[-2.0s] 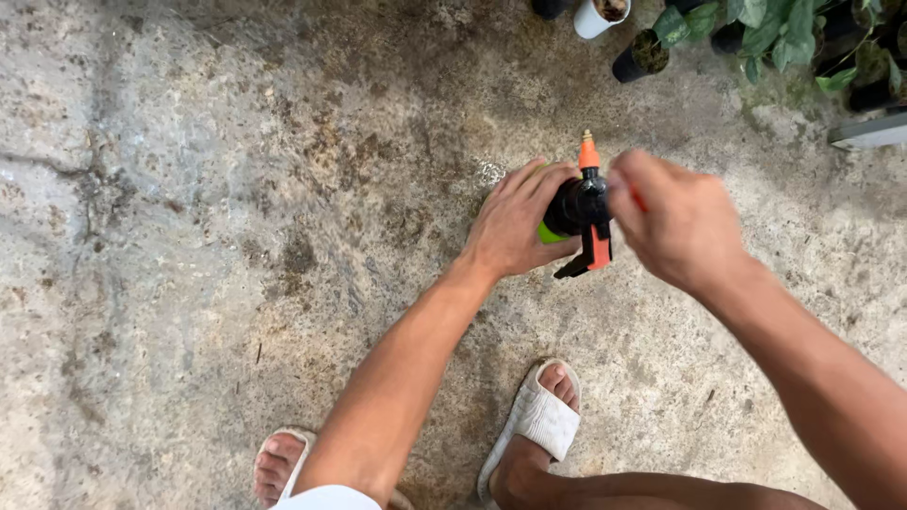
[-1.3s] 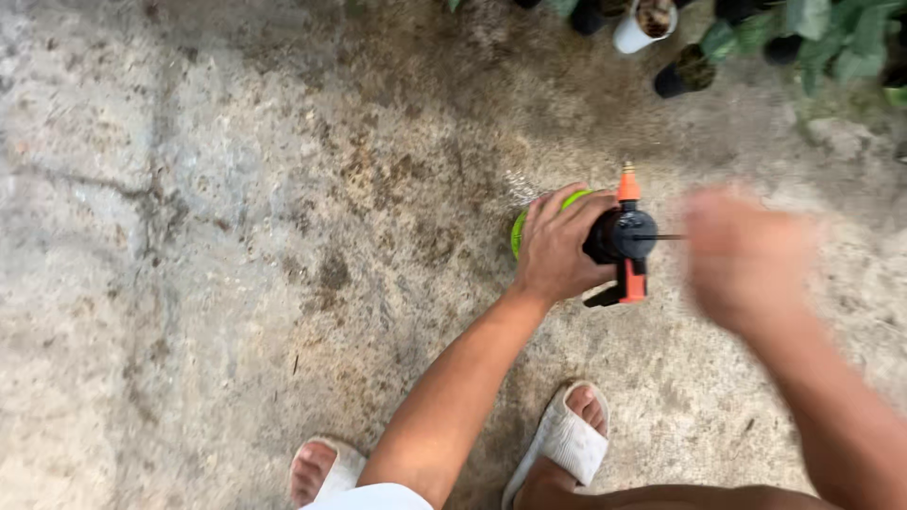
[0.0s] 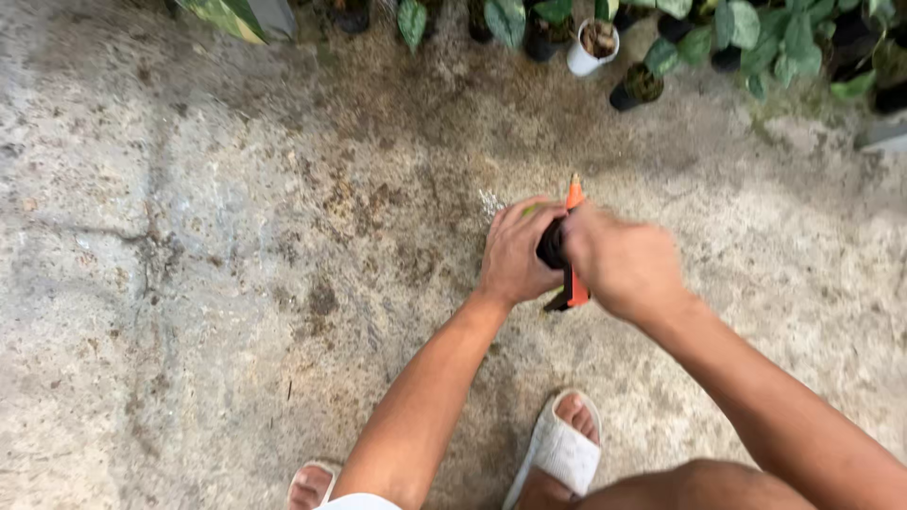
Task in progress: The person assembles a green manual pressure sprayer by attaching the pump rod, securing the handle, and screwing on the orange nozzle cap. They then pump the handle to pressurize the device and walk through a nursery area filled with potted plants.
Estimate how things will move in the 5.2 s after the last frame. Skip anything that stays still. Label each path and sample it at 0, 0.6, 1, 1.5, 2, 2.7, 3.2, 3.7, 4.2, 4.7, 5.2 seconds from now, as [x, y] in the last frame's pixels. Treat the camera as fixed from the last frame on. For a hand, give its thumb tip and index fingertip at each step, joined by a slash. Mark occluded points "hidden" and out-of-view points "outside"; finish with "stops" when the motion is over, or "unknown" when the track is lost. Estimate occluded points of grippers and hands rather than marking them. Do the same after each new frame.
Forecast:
right hand: [566, 224]/[583, 226] [571, 227]/[587, 224] [588, 219]/[608, 217] [596, 214]/[612, 221] [619, 209]/[639, 217] [663, 191]/[668, 220] [571, 218]/[599, 234] [618, 211]/[630, 230] [599, 216]/[627, 222] [581, 222]/[607, 229] [610, 215]/[637, 232]

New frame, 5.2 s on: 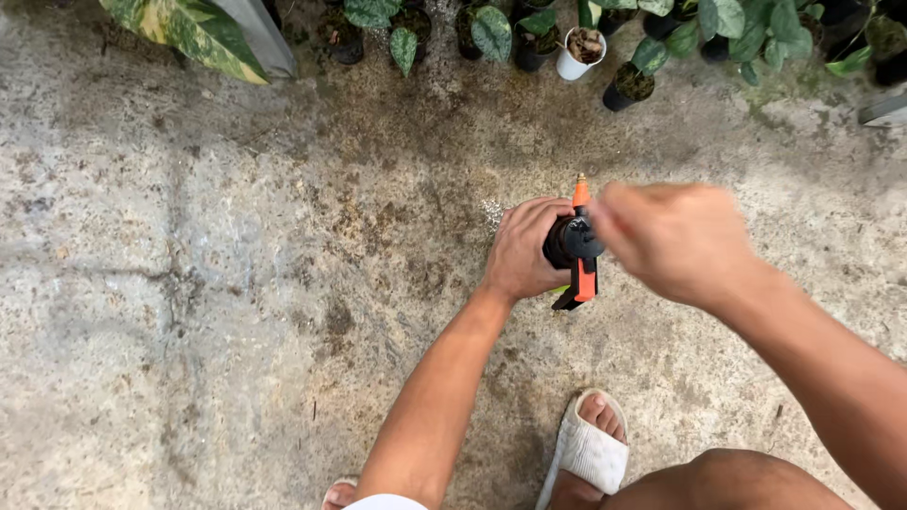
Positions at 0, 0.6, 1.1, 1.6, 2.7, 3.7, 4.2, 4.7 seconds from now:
green pressure sprayer with orange pump handle: [567, 244] [573, 248] [578, 245] [580, 242] [575, 252] [574, 230] [581, 233] [588, 237]
left hand: [586, 267]/[575, 210] [593, 269]/[582, 213] [588, 269]/[576, 216] [591, 263]/[582, 209] [585, 273]/[577, 228] [591, 251]/[582, 195] [589, 260]/[577, 202] [596, 255]/[587, 197]
right hand: [610, 215]/[638, 230] [585, 227]/[605, 226] [605, 204]/[625, 214] [604, 211]/[628, 218] [579, 238]/[585, 230] [596, 197]/[614, 196] [590, 211]/[595, 201] [648, 184]/[667, 198]

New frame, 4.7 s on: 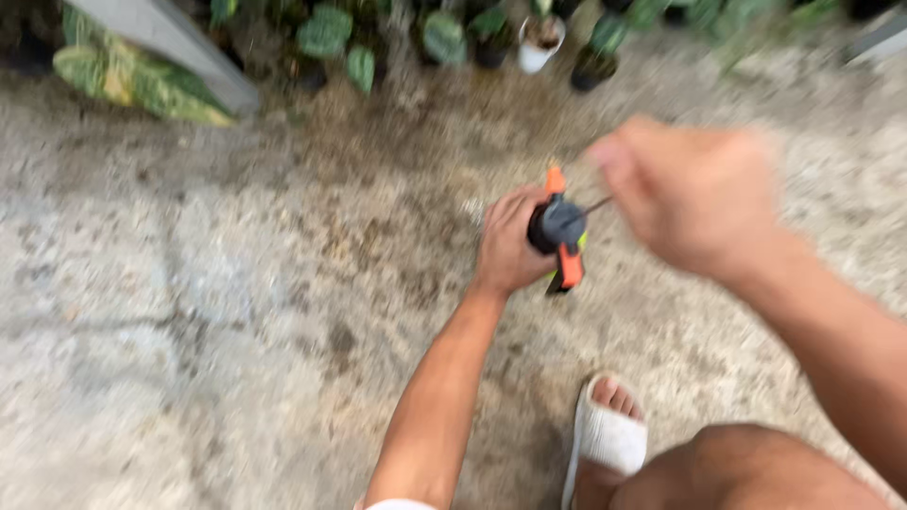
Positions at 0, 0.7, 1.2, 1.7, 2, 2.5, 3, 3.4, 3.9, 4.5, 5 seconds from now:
green pressure sprayer with orange pump handle: [554, 231] [549, 235] [544, 245] [546, 230] [540, 233] [547, 231] [540, 241] [539, 236] [538, 238] [534, 222] [550, 235]
left hand: [572, 244]/[550, 189] [562, 254]/[544, 199] [561, 253]/[543, 202] [562, 246]/[541, 193] [562, 247]/[541, 193] [559, 252]/[539, 204] [563, 252]/[538, 198] [562, 255]/[541, 201] [559, 248]/[537, 201] [558, 240]/[533, 195] [534, 243]/[540, 175]
right hand: [591, 173]/[615, 182] [582, 193]/[616, 196] [535, 225]/[559, 215] [565, 193]/[604, 187] [557, 206]/[586, 202] [559, 198]/[586, 198] [533, 228]/[541, 210] [526, 222]/[545, 216] [522, 216]/[543, 209] [544, 182]/[576, 183] [581, 187]/[611, 195]

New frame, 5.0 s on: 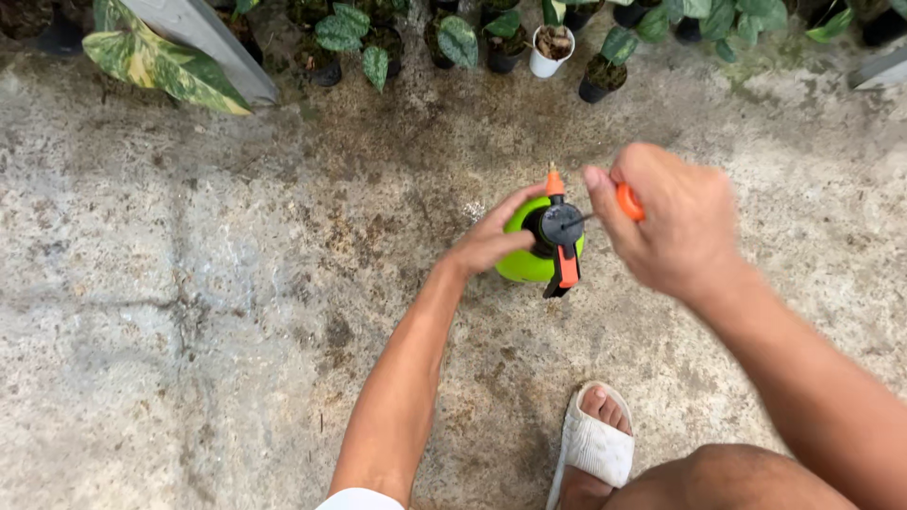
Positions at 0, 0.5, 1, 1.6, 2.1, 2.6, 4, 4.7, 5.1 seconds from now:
green pressure sprayer with orange pump handle: [546, 237] [545, 247] [537, 234] [552, 241] [548, 256] [552, 261] [559, 272] [563, 275] [568, 285]
left hand: [531, 245]/[541, 180] [551, 171]/[568, 183] [538, 162]/[547, 156] [588, 180]/[563, 154] [619, 183]/[591, 196] [615, 199]/[584, 215] [620, 236]/[594, 243] [637, 226]/[603, 246] [660, 215]/[626, 234]
right hand: [575, 190]/[605, 200] [561, 204]/[586, 215] [555, 284]/[560, 260] [575, 275]/[560, 268] [557, 291]/[545, 287] [560, 304]/[544, 296] [568, 304]/[553, 313] [562, 309]/[546, 316] [571, 309]/[554, 313]

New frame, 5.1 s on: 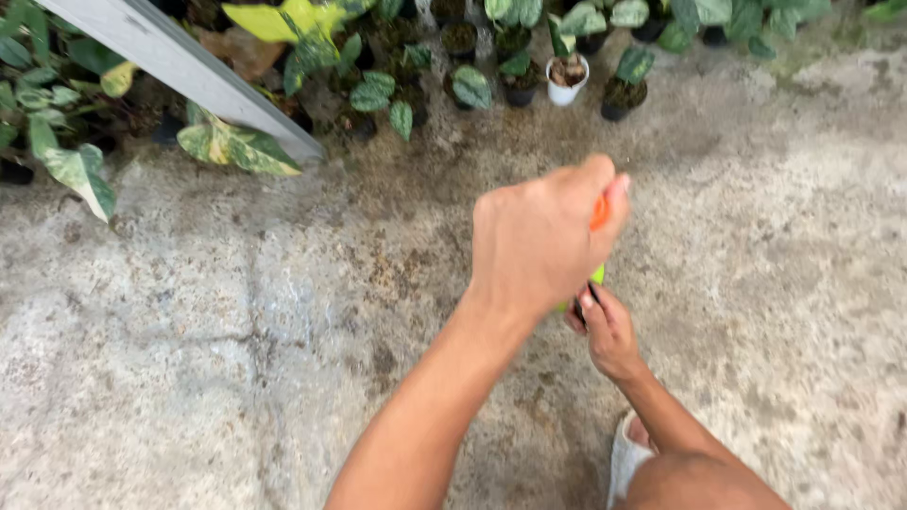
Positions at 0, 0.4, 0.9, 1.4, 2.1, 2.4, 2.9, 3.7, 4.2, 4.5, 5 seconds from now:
green pressure sprayer with orange pump handle: [565, 269] [567, 268] [558, 266] [555, 260] [551, 258] [547, 244] [546, 239] [550, 233] [546, 238] [538, 236] [538, 238]
left hand: [612, 195]/[586, 215] [599, 254]/[583, 251] [603, 258]/[588, 254] [596, 255]/[581, 251] [591, 227]/[571, 232] [592, 212]/[573, 218] [590, 208]/[579, 207] [587, 205]/[579, 202] [582, 207]/[566, 207] [570, 186]/[558, 206] [573, 190]/[557, 206]
right hand: [588, 296]/[573, 301] [583, 307]/[615, 236] [585, 312]/[574, 184] [587, 302]/[537, 199] [575, 301]/[545, 198] [569, 286]/[543, 184] [571, 279]/[545, 177] [564, 277]/[551, 191] [563, 281]/[545, 174] [549, 276]/[542, 196] [553, 276]/[542, 201]

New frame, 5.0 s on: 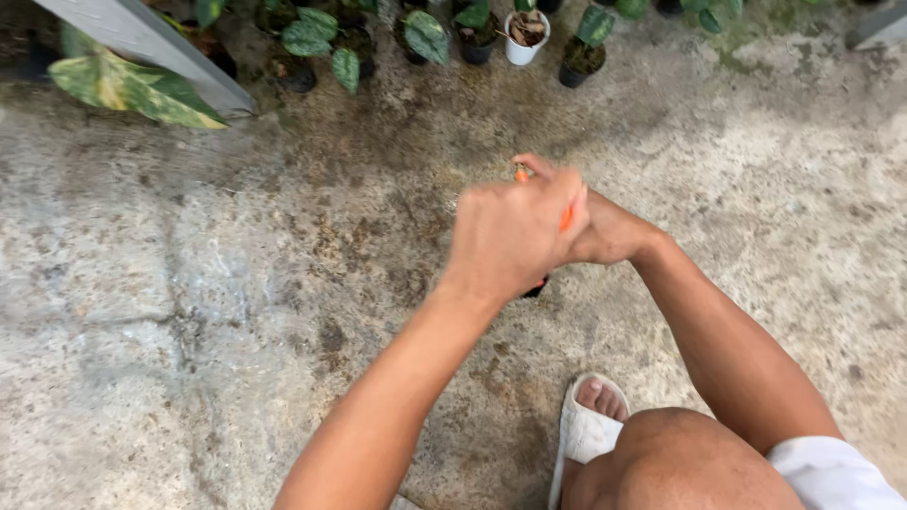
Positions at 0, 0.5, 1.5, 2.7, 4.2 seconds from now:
green pressure sprayer with orange pump handle: [526, 235] [528, 238] [522, 250] [527, 234] [520, 211]
left hand: [578, 188]/[557, 205] [575, 216]/[554, 211] [598, 194]/[585, 201] [570, 199]/[548, 183] [558, 189]/[541, 190]
right hand: [538, 275]/[522, 187] [546, 276]/[529, 158] [564, 270]/[540, 159] [541, 268]/[528, 152] [533, 251]/[520, 135]

